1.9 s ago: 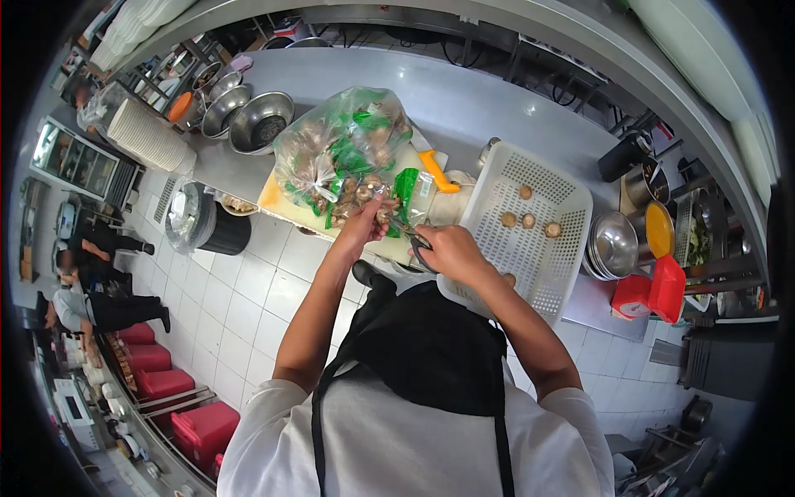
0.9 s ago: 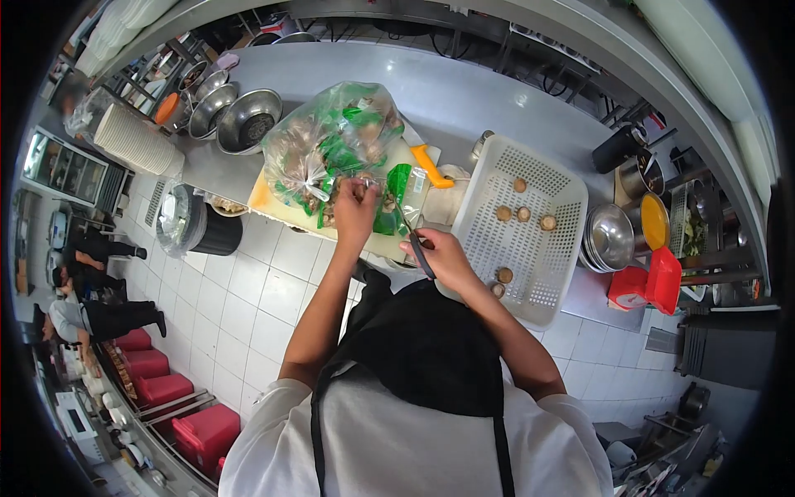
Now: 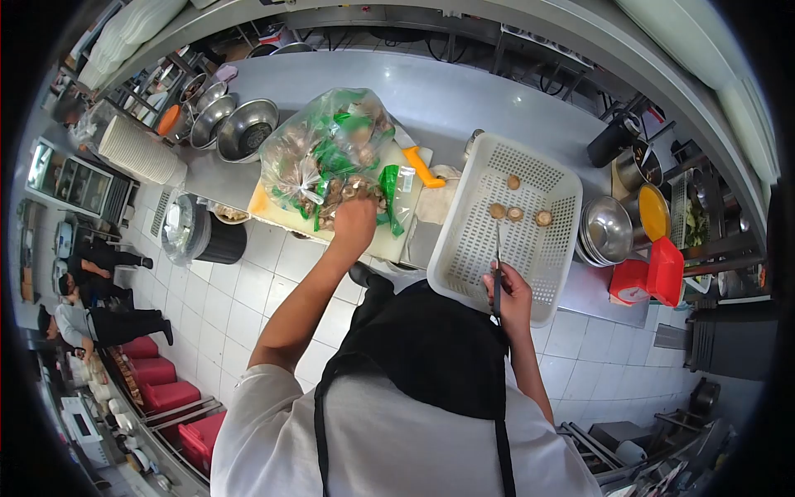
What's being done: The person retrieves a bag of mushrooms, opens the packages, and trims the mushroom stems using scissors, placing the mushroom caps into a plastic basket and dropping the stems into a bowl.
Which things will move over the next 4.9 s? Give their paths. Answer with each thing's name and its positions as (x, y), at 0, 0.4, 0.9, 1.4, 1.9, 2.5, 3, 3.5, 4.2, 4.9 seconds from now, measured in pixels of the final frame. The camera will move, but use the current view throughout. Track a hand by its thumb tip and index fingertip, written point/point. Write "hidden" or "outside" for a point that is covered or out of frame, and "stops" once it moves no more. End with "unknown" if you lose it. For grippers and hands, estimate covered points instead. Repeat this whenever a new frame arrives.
black-handled scissors: (498, 276) (485, 276) (483, 274) (456, 247) (407, 227) (400, 225) (389, 230) (390, 222) (487, 251) (486, 270)
brown mushroom: (474, 240) (529, 262) stops
brown mushroom: hidden hidden hidden (356, 188) (378, 198) (375, 204) hidden hidden hidden (521, 229)
left hand: (368, 210)/(369, 206) (366, 193)/(368, 183) (371, 190)/(371, 183) (350, 189)/(349, 179) (362, 199)/(368, 189) (365, 199)/(371, 195) (363, 188)/(361, 188) (370, 185)/(363, 190) (437, 190)/(433, 166) (375, 204)/(373, 198)
right hand: (485, 277)/(492, 266) (472, 279)/(484, 264) (468, 281)/(481, 263) (447, 263)/(459, 239) (419, 249)/(420, 220) (408, 241)/(410, 223) (375, 223)/(379, 228) (382, 207)/(381, 219) (478, 258)/(470, 247) (471, 270)/(473, 255)

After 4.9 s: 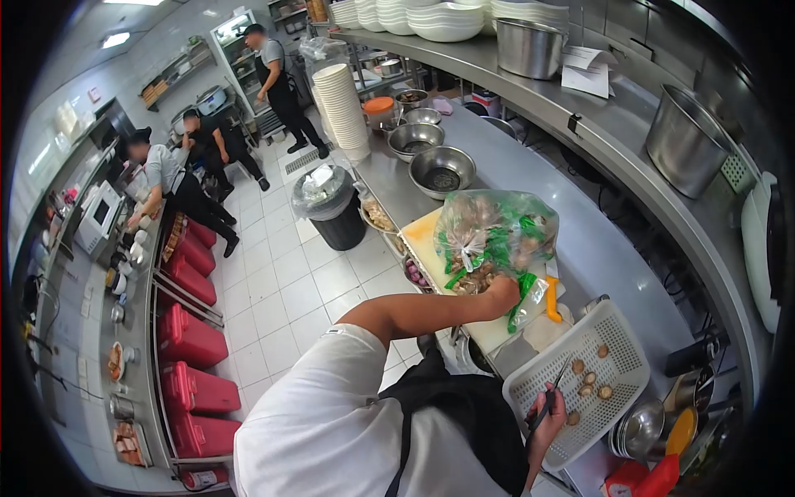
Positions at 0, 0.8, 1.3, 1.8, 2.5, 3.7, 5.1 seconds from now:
black-handled scissors: (549, 400) (551, 395) (548, 391) (544, 391) (531, 342) (513, 323) (573, 390)
brown mushroom: hidden hidden (501, 281) (502, 299) (526, 290) (511, 288) hidden
left hand: (503, 300)/(504, 295) (512, 297)/(512, 294) (511, 285)/(509, 274) (509, 285)/(512, 290) (515, 295)/(523, 276) (502, 287)/(504, 282) (566, 325)/(568, 308)
right hand: (540, 393)/(548, 384) (544, 392)/(552, 382) (540, 387)/(548, 377) (533, 389)/(543, 377) (517, 352)/(536, 339) (513, 309)/(504, 321) (571, 385)/(565, 379)

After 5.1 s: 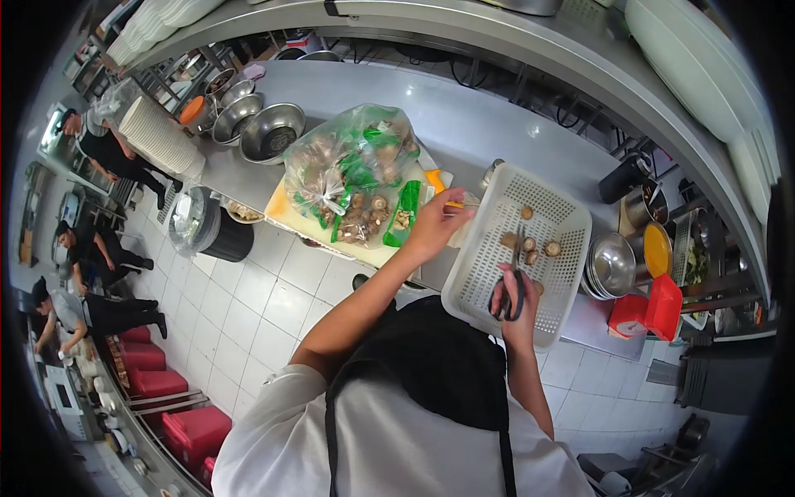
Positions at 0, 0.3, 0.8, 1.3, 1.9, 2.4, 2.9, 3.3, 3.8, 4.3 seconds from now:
black-handled scissors: (514, 276) (511, 299) (494, 303) (476, 274) (433, 251) (422, 250) (420, 245) (490, 275) (520, 313) (508, 319)
brown mushroom: hidden hidden hidden (394, 208) (396, 223) (390, 221) (382, 213) (440, 232) (493, 226) (493, 226)
left hand: (467, 215)/(460, 197) (395, 224)/(395, 224) (385, 215)/(385, 211) (396, 209)/(398, 205) (397, 223)/(399, 216) (392, 213)/(397, 214) (384, 203)/(386, 205) (453, 235)/(451, 219) (392, 226)/(391, 227) (382, 229)/(382, 226)
right hand: (508, 273)/(499, 269) (501, 296)/(500, 289) (479, 303)/(486, 288) (472, 293)/(485, 270) (442, 269)/(445, 245) (425, 258)/(431, 244) (408, 234)/(408, 249) (479, 273)/(477, 267) (507, 311)/(511, 302) (496, 319)/(504, 305)

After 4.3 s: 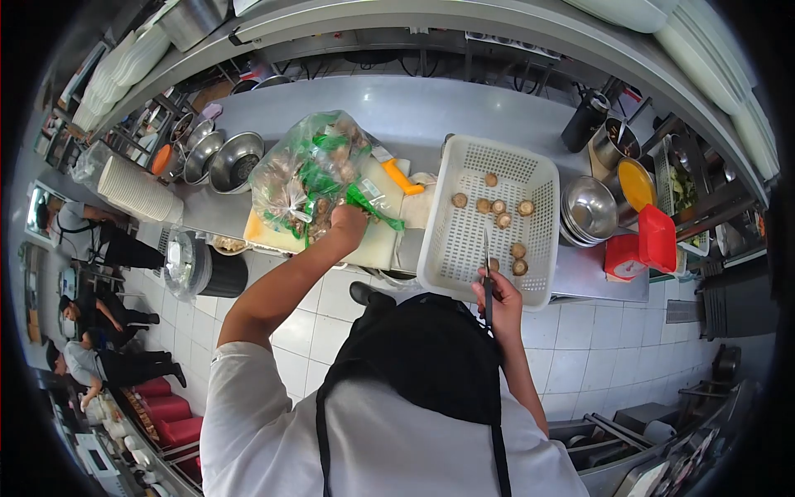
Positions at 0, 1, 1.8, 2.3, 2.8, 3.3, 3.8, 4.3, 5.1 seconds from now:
black-handled scissors: (487, 283) (432, 264) (365, 234) (367, 232) (377, 228) (475, 256) (456, 263) (454, 262) (378, 232)
brown mushroom: hidden hidden (370, 218) (364, 216) (358, 218) (431, 188) (467, 178) stops
left hand: (352, 227)/(352, 225) (325, 224)/(328, 210) (338, 209)/(348, 210) (338, 206)/(345, 200) (336, 208)/(339, 201) (411, 187)/(405, 177) (345, 214)/(346, 210) (341, 204)/(341, 201) (342, 210)/(347, 205)
right hand: (474, 285)/(480, 270) (418, 269)/(422, 247) (370, 249)/(374, 226) (358, 246)/(372, 238) (363, 226)/(373, 239) (458, 256)/(464, 247) (442, 269)/(453, 252) (441, 274)/(450, 254) (381, 249)/(386, 225)

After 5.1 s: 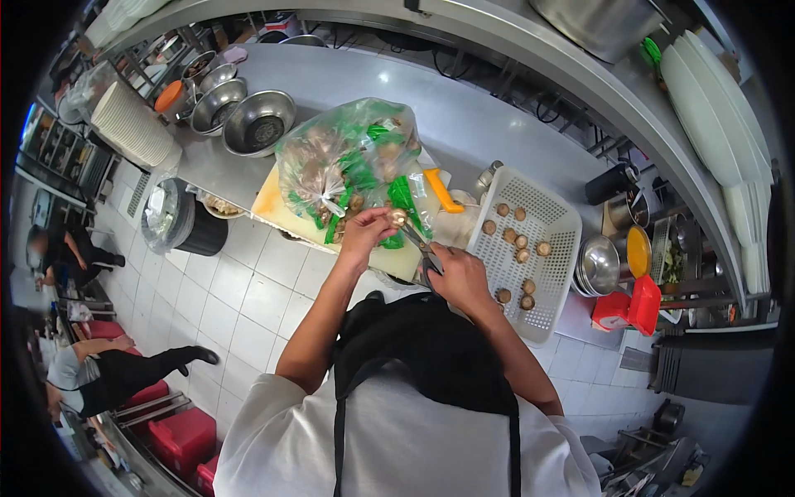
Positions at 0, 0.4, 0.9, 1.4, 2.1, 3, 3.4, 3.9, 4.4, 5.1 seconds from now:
black-handled scissors: (426, 252) (419, 254) (406, 248) (412, 251) (485, 263) (478, 288) (465, 279) (457, 275) (417, 261) (415, 251)
brown mushroom: (397, 217) (399, 222) (382, 228) (386, 224) (445, 238) (529, 270) stops
brown mushroom: hidden hidden hidden hidden hidden hidden hidden (375, 213) (382, 225) (393, 225)
left hand: (388, 217)/(392, 211) (389, 224)/(392, 219) (378, 218)/(380, 216) (387, 220)/(389, 211) (456, 244)/(451, 218) (382, 234)/(378, 226) (378, 241)/(374, 234) (384, 222)/(382, 205) (382, 221)/(379, 217) (384, 218)/(391, 217)
right hand: (427, 271)/(436, 246) (424, 266)/(431, 241) (402, 261)/(411, 247) (410, 239)/(399, 254) (473, 260)/(470, 251) (462, 295)/(473, 278) (452, 291)/(463, 276) (444, 287)/(455, 274) (416, 278)/(425, 257) (416, 270)/(426, 246)

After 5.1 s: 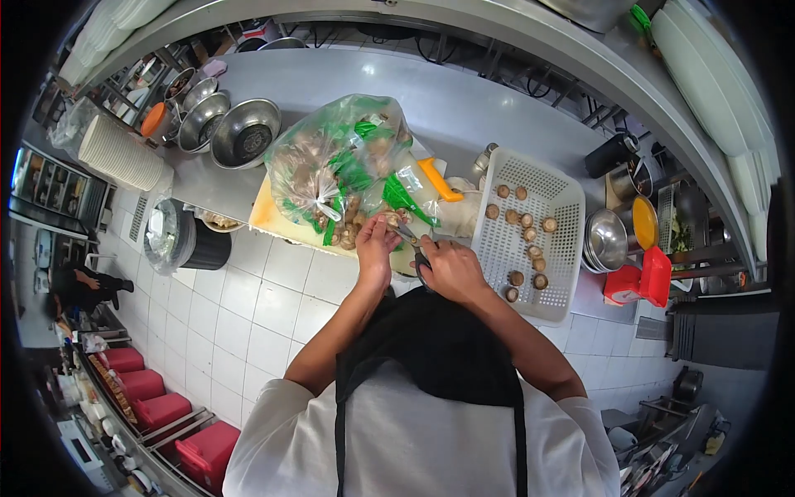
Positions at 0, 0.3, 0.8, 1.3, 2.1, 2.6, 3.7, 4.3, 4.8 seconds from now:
black-handled scissors: (416, 246) (412, 247) (411, 250) (419, 252) (429, 273) (417, 254) (429, 262) (425, 256) (423, 256)
small green and clear mushroom packet: (383, 210) (383, 210) (383, 210) (383, 210) (383, 210) (383, 210) (385, 214) (388, 215) (409, 211)
brown mushroom: (389, 225) (388, 229) (384, 232) (380, 231) (485, 217) (566, 247) stops
left hand: (381, 216)/(388, 214) (380, 219)/(388, 216) (383, 219)/(387, 215) (366, 222)/(373, 218) (473, 221)/(471, 203) (398, 215)/(407, 206) (365, 204)/(363, 198) (360, 196)/(357, 197) (379, 192)/(380, 184)
right hand: (419, 266)/(427, 240) (417, 266)/(422, 244) (420, 269)/(423, 248) (411, 245)/(405, 258) (410, 253)/(413, 268) (405, 255)/(411, 264) (421, 277)/(437, 272) (417, 272)/(433, 266) (417, 265)/(435, 258)

